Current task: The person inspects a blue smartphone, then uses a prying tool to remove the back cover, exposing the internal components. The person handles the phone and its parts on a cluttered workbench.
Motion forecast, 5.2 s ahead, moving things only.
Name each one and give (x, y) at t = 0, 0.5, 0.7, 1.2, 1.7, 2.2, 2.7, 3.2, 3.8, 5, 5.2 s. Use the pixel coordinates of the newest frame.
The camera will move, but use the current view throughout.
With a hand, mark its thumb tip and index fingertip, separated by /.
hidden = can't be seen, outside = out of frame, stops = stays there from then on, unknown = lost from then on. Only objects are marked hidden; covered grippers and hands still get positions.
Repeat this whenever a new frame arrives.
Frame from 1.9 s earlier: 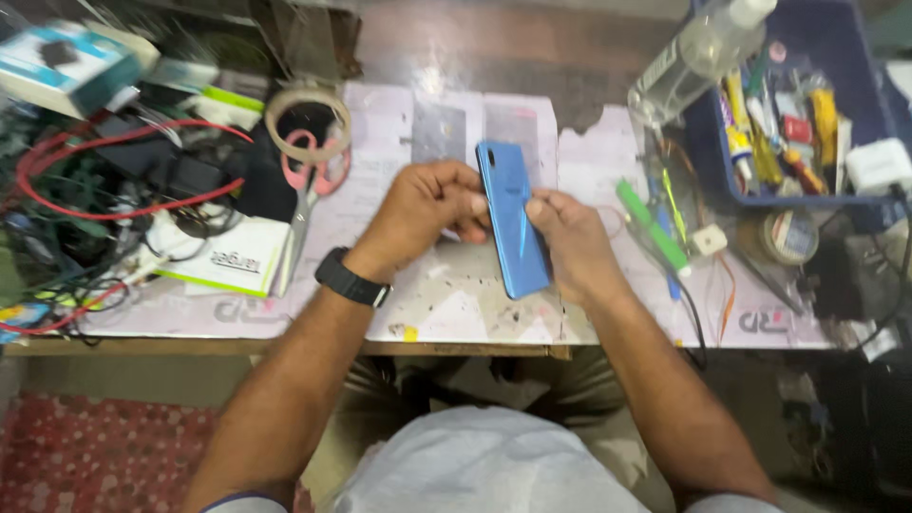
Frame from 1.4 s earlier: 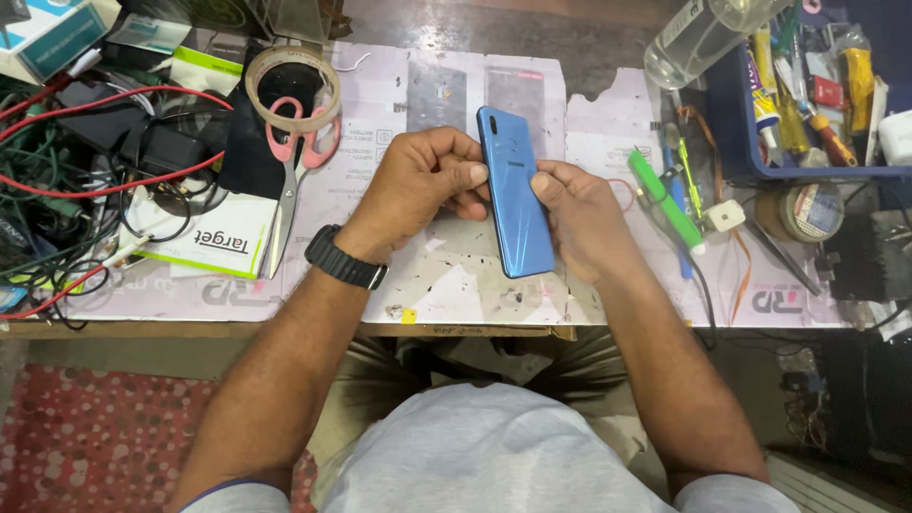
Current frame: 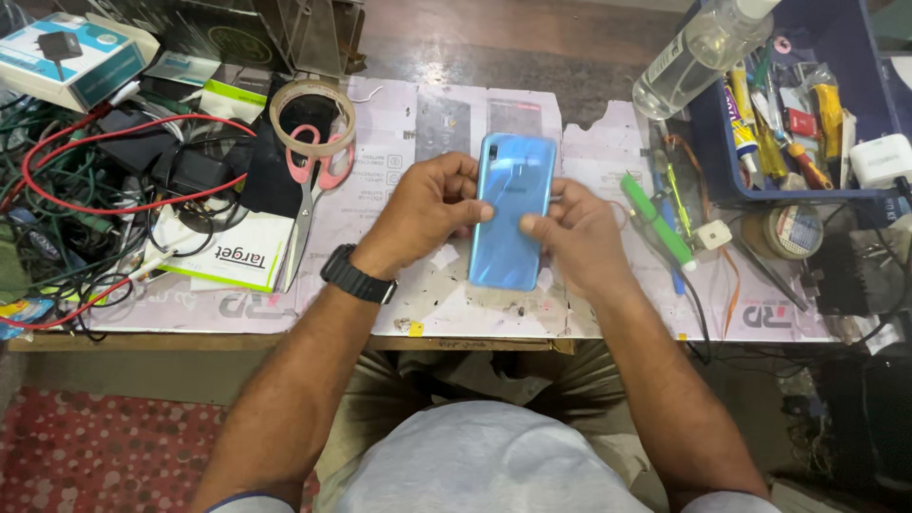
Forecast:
blue smartphone: (512, 211) (469, 186) (478, 193) (459, 191) (490, 215) (482, 218) (471, 184) (456, 224) (469, 209) (470, 219) (466, 220)
left hand: (492, 209)/(492, 185) (419, 138)/(509, 142) (412, 136)/(514, 141) (406, 135)/(517, 153) (478, 176)/(519, 178) (455, 160)/(501, 169) (410, 136)/(474, 138) (376, 116)/(453, 167) (440, 150)/(473, 160) (429, 157)/(502, 173) (427, 159)/(498, 173)
right hand: (524, 221)/(524, 192) (408, 326)/(439, 225) (409, 297)/(444, 184) (390, 272)/(447, 150) (380, 226)/(400, 82) (415, 148)/(461, 32) (469, 229)/(524, 172) (468, 263)/(481, 244) (479, 257)/(486, 254) (480, 257)/(478, 265) (478, 259)/(477, 268)

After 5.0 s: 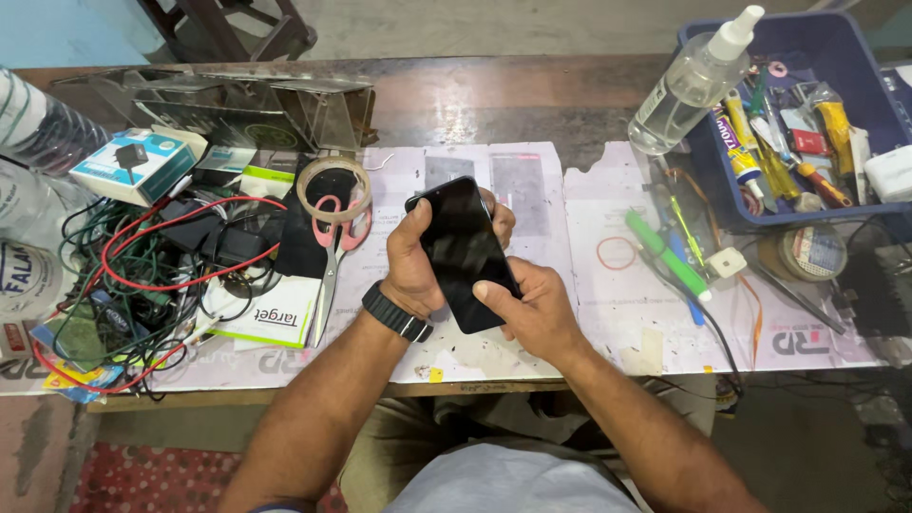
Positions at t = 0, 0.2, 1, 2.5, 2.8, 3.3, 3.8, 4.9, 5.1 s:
blue smartphone: (465, 254) (461, 255) (374, 387) (455, 263) (490, 220) stops
left hand: (417, 204)/(486, 210) (414, 206)/(481, 210) (323, 396)/(341, 371) (405, 241)/(466, 221) (453, 149)/(517, 179) (451, 149)/(509, 176) (463, 156)/(515, 176) stops
right hand: (481, 287)/(481, 295) (478, 289)/(480, 298) (419, 409)/(420, 385) (488, 308)/(482, 298) (505, 262)/(498, 249) (496, 264)/(490, 255) stops

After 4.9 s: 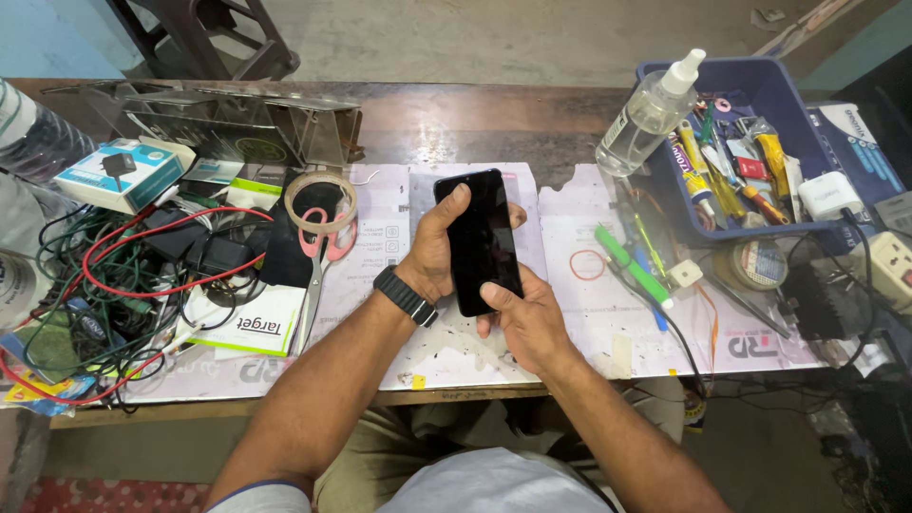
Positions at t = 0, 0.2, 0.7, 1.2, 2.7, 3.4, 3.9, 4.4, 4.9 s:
blue smartphone: (479, 241) (479, 242) (477, 241) (477, 242) (477, 243) (486, 240) (486, 231) (512, 234) (491, 256)
left hand: (462, 186)/(505, 202) (461, 187)/(506, 207) (459, 188)/(506, 206) (459, 191)/(509, 212) (458, 195)/(508, 215) (424, 170)/(514, 177) (434, 166)/(475, 167) (477, 194)/(481, 186) (473, 205)/(482, 202)
right hand: (488, 286)/(478, 275) (489, 287)/(479, 273) (488, 287)/(479, 273) (487, 287)/(480, 276) (488, 288)/(479, 277) (493, 286)/(486, 276) (502, 289)/(516, 249) (536, 290)/(527, 258) (520, 321)/(527, 322)

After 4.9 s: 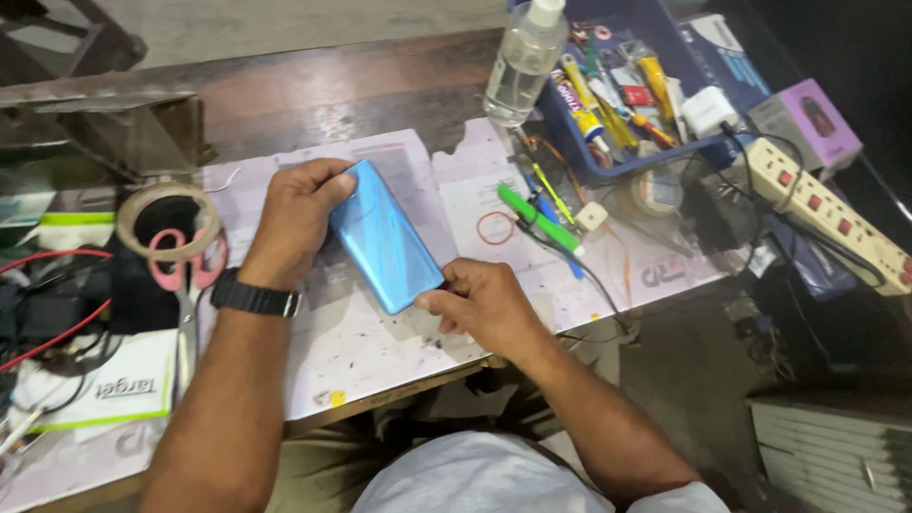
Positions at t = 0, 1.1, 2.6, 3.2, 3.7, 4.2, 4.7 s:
blue smartphone: (383, 237) (380, 263) stops
yellow T7000 glue tube: (580, 111) (580, 111) (601, 102) (564, 130) stops
yellow-orange packet: (656, 81) (656, 81) (656, 81) (656, 81) (645, 65) hidden hidden
left hand: (352, 184)/(363, 179) (376, 210)/(369, 197) (385, 213)/(378, 199) stops
right hand: (426, 300)/(435, 299) (543, 259)/(525, 224) (620, 113)/(631, 88) (732, 65)/(728, 65) (654, 78)/(650, 75) (590, 89)/(618, 64) (638, 55)/(630, 54)

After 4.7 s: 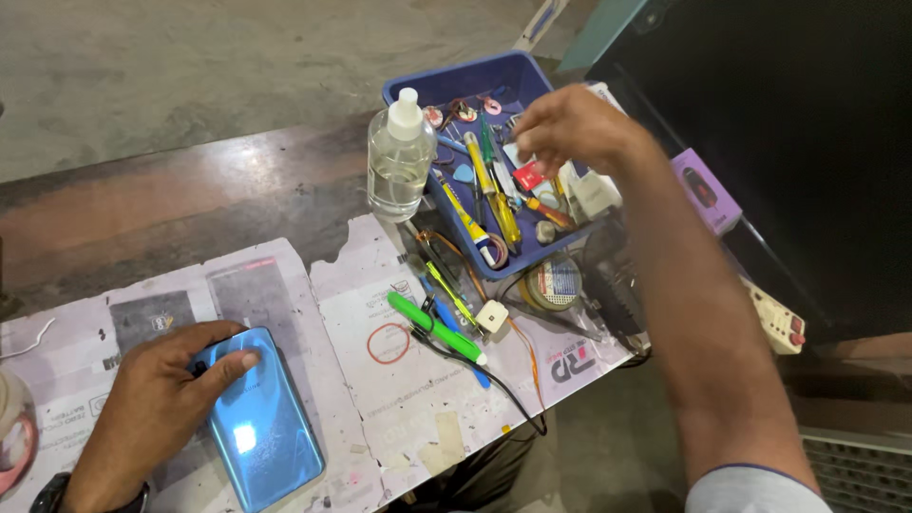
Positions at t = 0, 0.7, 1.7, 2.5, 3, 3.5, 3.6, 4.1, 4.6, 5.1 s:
yellow T7000 glue tube: (465, 217) (465, 217) (465, 217) (465, 217) (465, 217) (479, 204) (493, 183) (535, 157) (519, 178) (531, 172)
flat white plastic holder: (569, 182) (569, 182) (569, 182) (568, 158) (571, 146) stops
left hand: (256, 356)/(241, 334) (253, 356)/(239, 339) (256, 357)/(243, 340) (249, 361)/(234, 342) (245, 366)/(237, 341) (247, 373)/(239, 348) (248, 375)/(239, 348) (247, 371)/(237, 340) (260, 360)/(247, 336) (243, 368)/(234, 344)
right hand: (526, 144)/(519, 139) (501, 175)/(514, 154) (552, 153)/(553, 137) (579, 144)/(582, 122) (475, 205)/(487, 173) (485, 205)/(492, 152) (496, 189)/(506, 131) (533, 178)/(538, 132) (527, 184)/(549, 169) (505, 325)/(474, 304)

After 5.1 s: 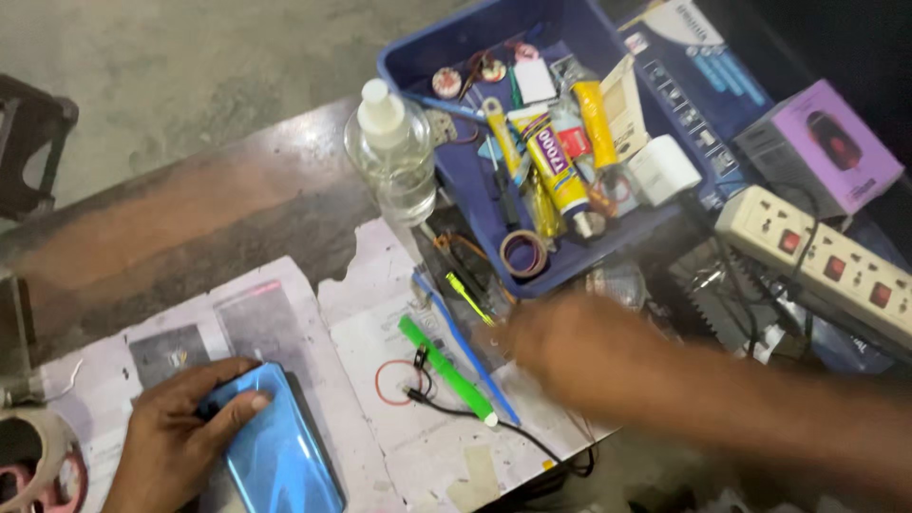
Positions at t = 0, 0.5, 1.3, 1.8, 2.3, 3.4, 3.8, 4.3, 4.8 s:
blue smartphone: (276, 449) (271, 425) (276, 409) (276, 406) (270, 412) (273, 425) (261, 434) (266, 442) (268, 434)
yellow T7000 glue tube: (553, 164) (560, 154) (490, 211) stops
flat white plastic holder: (624, 108) (624, 108) (624, 108) (624, 108) hidden (581, 57) (549, 86) stops
yellow-orange packet: (596, 124) (596, 124) hidden hidden (587, 127) (538, 111) stops
left hand: (258, 400)/(251, 372) (269, 395)/(261, 374) (279, 398)/(270, 377) (276, 401)/(266, 379) (277, 406)/(261, 385) (275, 425)/(263, 396) (269, 424)/(251, 397) (273, 435)/(259, 405) (276, 425)/(264, 399)
right hand: (523, 364)/(487, 335) (549, 177)/(564, 115) (563, 143)/(553, 139) (553, 158)/(526, 130) (580, 97)/(569, 86) (622, 109)/(610, 97) (607, 153)/(608, 134) (535, 217)/(540, 195) (516, 210)/(537, 198)

